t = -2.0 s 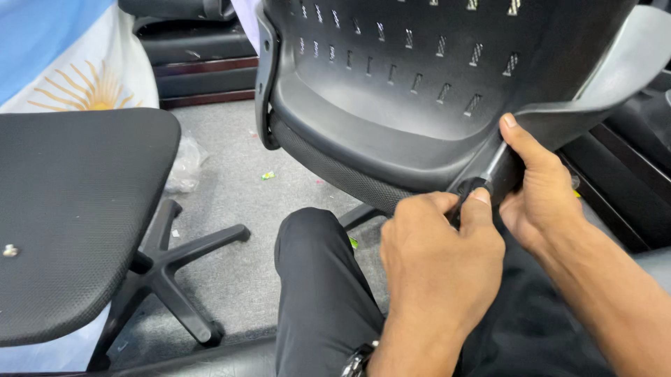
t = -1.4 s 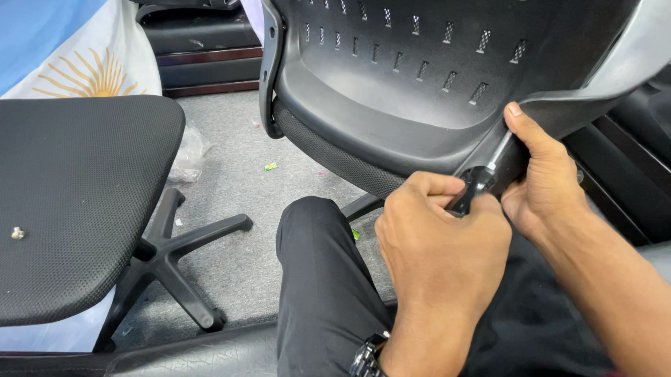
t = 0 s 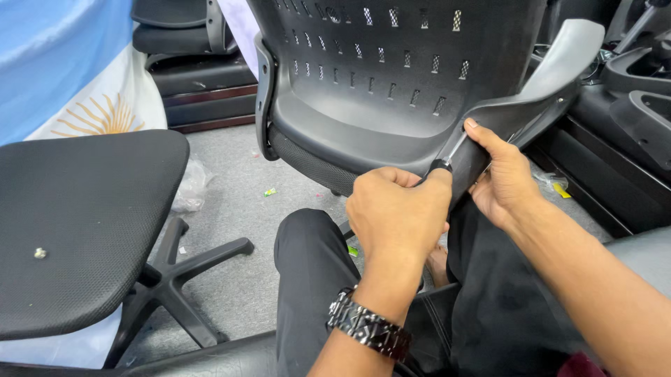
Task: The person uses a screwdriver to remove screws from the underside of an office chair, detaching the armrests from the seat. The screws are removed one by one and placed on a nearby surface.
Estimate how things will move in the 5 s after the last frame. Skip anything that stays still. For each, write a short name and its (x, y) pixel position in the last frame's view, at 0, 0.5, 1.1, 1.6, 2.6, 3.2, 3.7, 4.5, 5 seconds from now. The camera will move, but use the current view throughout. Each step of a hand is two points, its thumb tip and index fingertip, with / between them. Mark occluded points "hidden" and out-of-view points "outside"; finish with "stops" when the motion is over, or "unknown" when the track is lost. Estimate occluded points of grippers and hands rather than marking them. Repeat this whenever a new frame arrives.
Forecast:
black-handled screwdriver: (439, 169) (449, 178) (460, 225) (473, 239) (480, 234) (467, 249) (468, 231) stops
left hand: (436, 176)/(428, 200) (459, 185)/(436, 200) (474, 229)/(446, 243) (486, 243)/(457, 263) (483, 254)/(473, 246) (476, 273)/(463, 260) (461, 218)/(474, 241) (467, 229)/(461, 251) (472, 239)/(459, 243)
right hand: (472, 122)/(463, 125) (475, 127)/(459, 132) (485, 156)/(466, 157) (493, 167)/(475, 172) (498, 163)/(484, 168) stops

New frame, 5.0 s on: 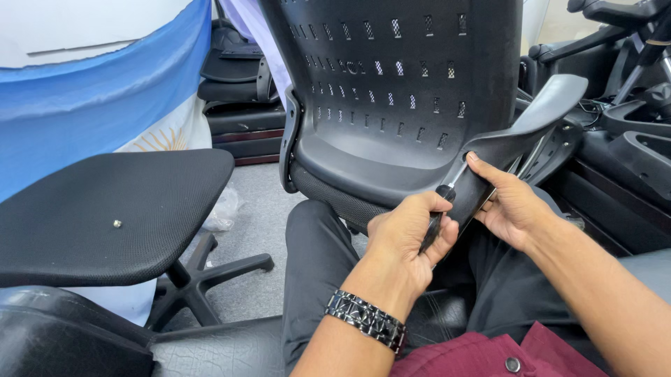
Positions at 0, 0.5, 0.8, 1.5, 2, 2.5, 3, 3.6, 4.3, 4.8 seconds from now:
black-handled screwdriver: (443, 196) (446, 193) (443, 195) (446, 194) (452, 191) (446, 184) (441, 185) (437, 182) (424, 187) (428, 190)
left hand: (445, 199)/(438, 207) (452, 195)/(448, 218) (447, 208)/(423, 202) (448, 192)/(439, 206) (453, 208)/(436, 201) (453, 188)/(438, 204) (439, 197)/(420, 190) (437, 180)/(421, 195) (425, 195)/(404, 201) (428, 202)/(406, 191)
right hand: (473, 158)/(463, 167) (473, 157)/(463, 164) (473, 159)/(463, 165) (473, 157)/(463, 165) (471, 156)/(470, 166) (461, 136)/(513, 115) (462, 145)/(521, 121) (455, 146)/(512, 119) (452, 147)/(509, 120) (451, 147)/(506, 117)

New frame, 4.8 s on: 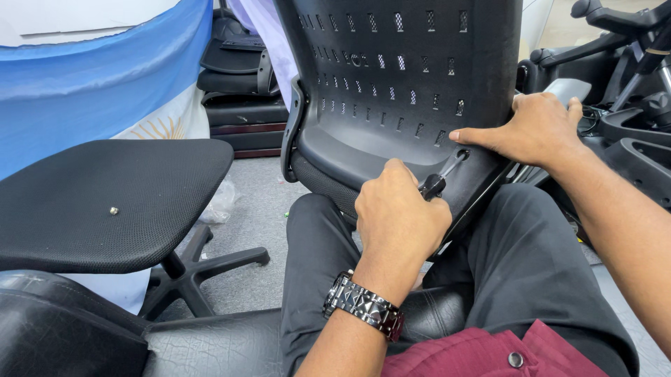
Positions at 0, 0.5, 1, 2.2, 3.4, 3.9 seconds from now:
left hand: (433, 197)/(411, 186) (430, 195)/(408, 193) (439, 188)/(415, 193) (440, 203)/(423, 197) (433, 188)/(409, 191) (432, 187)/(408, 201)
right hand: (456, 144)/(511, 117) (457, 148)/(508, 120) (455, 147)/(519, 121) (468, 158)/(506, 113) (466, 155)/(496, 115) (465, 157)/(495, 117)

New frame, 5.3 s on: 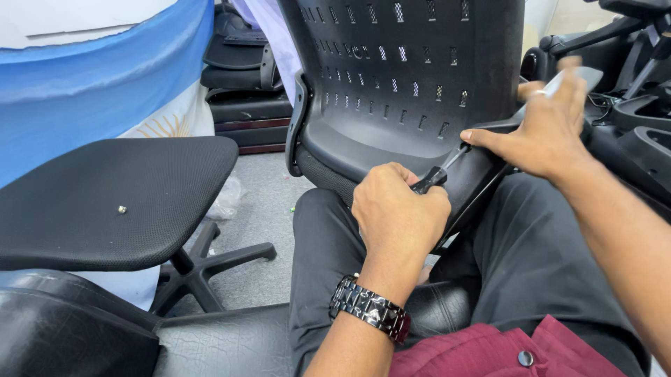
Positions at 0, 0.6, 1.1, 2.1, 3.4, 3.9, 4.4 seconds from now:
left hand: (425, 190)/(415, 192) (441, 174)/(419, 184) (445, 177)/(426, 195) (441, 203)/(411, 184) (449, 191)/(418, 176) (444, 170)/(416, 190) (439, 180)/(411, 197)
right hand: (473, 125)/(514, 83) (473, 145)/(472, 145) (514, 94)/(488, 124) (522, 103)/(486, 136) stops

